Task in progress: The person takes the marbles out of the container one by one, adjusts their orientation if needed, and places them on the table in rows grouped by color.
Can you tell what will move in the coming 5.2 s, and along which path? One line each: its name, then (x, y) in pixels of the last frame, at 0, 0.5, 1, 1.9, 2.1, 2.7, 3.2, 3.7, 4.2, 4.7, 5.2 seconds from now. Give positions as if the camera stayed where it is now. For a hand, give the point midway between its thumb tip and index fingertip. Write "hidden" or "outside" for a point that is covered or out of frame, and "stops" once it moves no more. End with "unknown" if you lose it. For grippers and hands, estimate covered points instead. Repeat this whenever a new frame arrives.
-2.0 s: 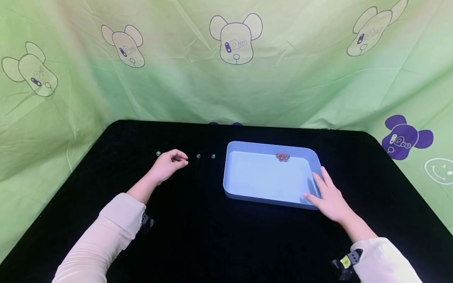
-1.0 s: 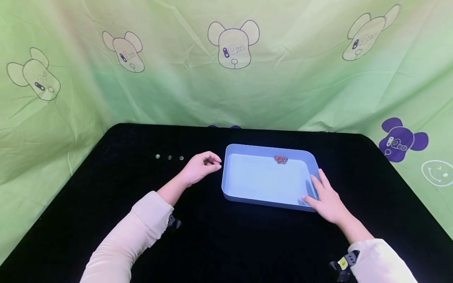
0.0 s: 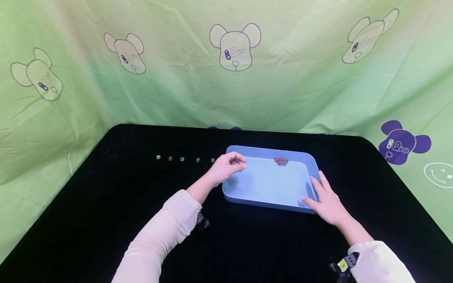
left hand: (257, 164) (270, 164) (278, 162) (287, 161) (288, 161) (291, 159) stops

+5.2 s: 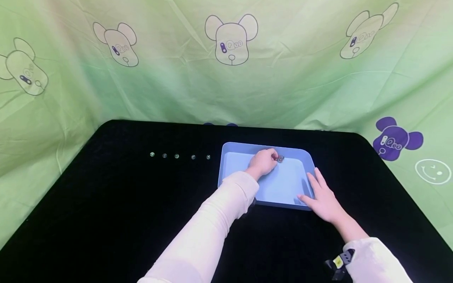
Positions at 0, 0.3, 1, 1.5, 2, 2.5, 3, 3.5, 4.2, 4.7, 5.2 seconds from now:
red glass marble: hidden hidden hidden hidden hidden hidden hidden (276, 159) (261, 162) (248, 164) (237, 159)
left hand: (288, 160) (288, 159) (289, 160) (287, 161) (286, 162) (286, 160) (290, 158) (286, 160) (272, 163) (259, 163) (249, 159)

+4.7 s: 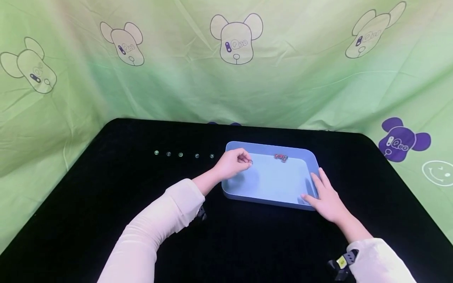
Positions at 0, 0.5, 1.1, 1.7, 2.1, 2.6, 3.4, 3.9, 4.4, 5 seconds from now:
red glass marble: (251, 163) (241, 158) (225, 156) (213, 161) (212, 165) stops
left hand: (263, 163) (253, 158) (236, 156) (225, 160) (224, 164) (222, 166) (223, 167) (222, 167) (221, 164) (230, 163)

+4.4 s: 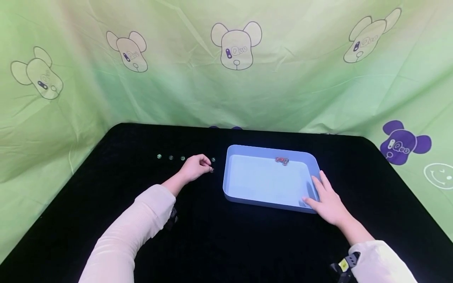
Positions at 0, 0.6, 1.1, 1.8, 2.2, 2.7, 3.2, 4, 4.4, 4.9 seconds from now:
left hand: (222, 167) (231, 165) (245, 166) (265, 166) (271, 167) (278, 166) (282, 165) (292, 166) (297, 165) (301, 163)

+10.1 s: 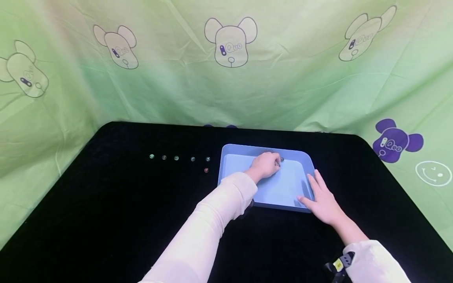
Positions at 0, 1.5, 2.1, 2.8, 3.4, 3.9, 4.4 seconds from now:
red glass marble: hidden (266, 163) (255, 164) (247, 165) (237, 165) (229, 165) (217, 165)
left hand: (290, 165) (277, 164) (267, 164) (258, 165) (248, 166) (240, 166) (228, 165)

